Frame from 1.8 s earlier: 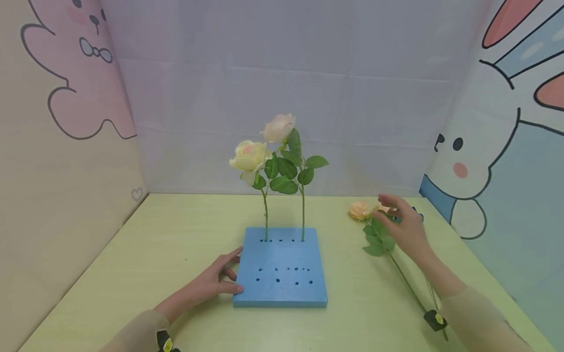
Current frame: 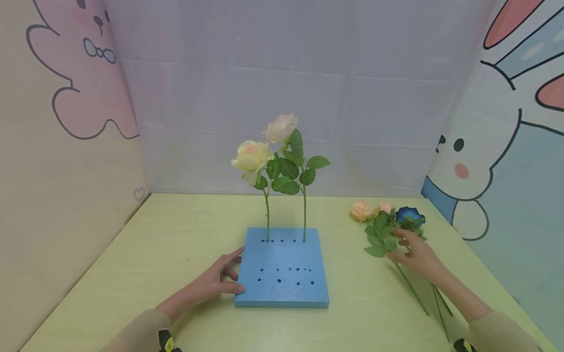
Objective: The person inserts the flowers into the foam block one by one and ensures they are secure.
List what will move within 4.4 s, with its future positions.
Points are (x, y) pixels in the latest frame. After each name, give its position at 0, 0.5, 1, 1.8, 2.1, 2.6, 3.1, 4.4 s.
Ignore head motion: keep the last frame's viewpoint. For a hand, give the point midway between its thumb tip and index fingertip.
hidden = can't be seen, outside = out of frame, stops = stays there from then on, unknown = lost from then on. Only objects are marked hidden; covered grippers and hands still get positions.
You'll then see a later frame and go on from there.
large peach rose with leafy stem: (381, 241) (381, 241) (381, 240) (375, 240) (372, 238) (372, 229) (372, 221) (364, 206)
right hand: (388, 244) (390, 253) (391, 259) (385, 262) (383, 260) (382, 251) (378, 246) (366, 236)

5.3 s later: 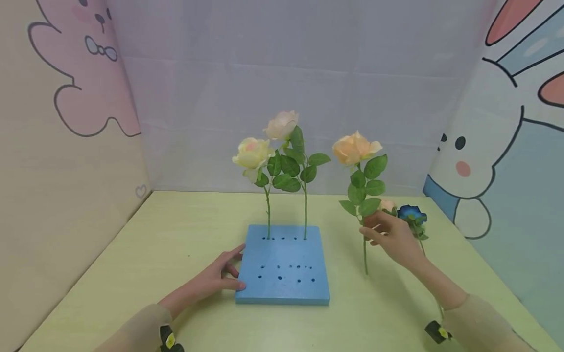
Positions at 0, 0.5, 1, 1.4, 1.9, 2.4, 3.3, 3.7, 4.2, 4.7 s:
large peach rose with leafy stem: (362, 196) (351, 191) (334, 189) (316, 189) (294, 189) (272, 192) (262, 201) (260, 202) (257, 204) (255, 207)
right hand: (359, 228) (345, 223) (327, 223) (309, 223) (286, 223) (267, 224) (256, 230) (256, 235) (255, 239) (255, 244)

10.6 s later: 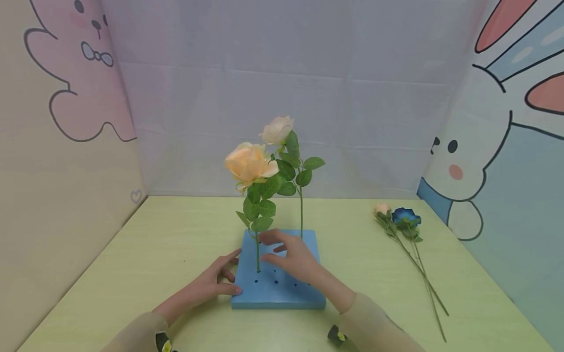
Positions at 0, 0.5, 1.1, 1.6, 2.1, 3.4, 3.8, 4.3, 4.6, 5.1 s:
small peach rosebud with long stem: (403, 243) (403, 243) (403, 243) (403, 243) (403, 243) (403, 243) (403, 243) (400, 245) (397, 248) (392, 251)
right hand: (258, 248) (267, 247) (285, 242) (306, 241) (336, 240) (392, 249) (397, 252) (402, 258) (403, 261) (397, 263)

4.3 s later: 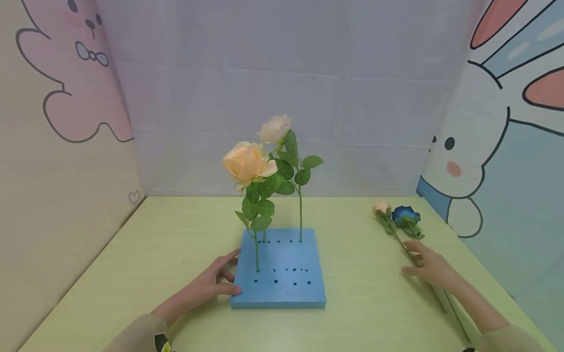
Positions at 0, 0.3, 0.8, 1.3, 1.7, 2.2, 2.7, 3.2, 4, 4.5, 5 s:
small peach rosebud with long stem: (400, 242) (397, 246) (392, 249) (384, 250) (377, 240) (366, 231) (356, 219) (341, 209) (318, 198) (303, 198) (297, 200)
right hand: (402, 256) (403, 259) (397, 261) (389, 263) (381, 256) (368, 247) (357, 238) (341, 231) (315, 226) (300, 230) (292, 230)

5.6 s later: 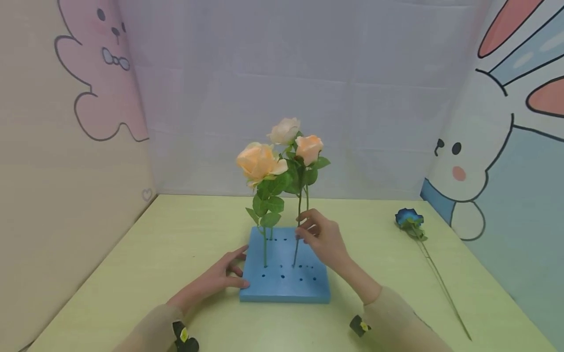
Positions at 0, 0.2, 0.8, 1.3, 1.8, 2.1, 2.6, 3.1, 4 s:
small peach rosebud with long stem: (300, 198) (300, 198) (293, 205) (293, 210) stops
right hand: (295, 226) (295, 225) (291, 233) (290, 242) (289, 244) (291, 244) (292, 244) (292, 244) (296, 241)

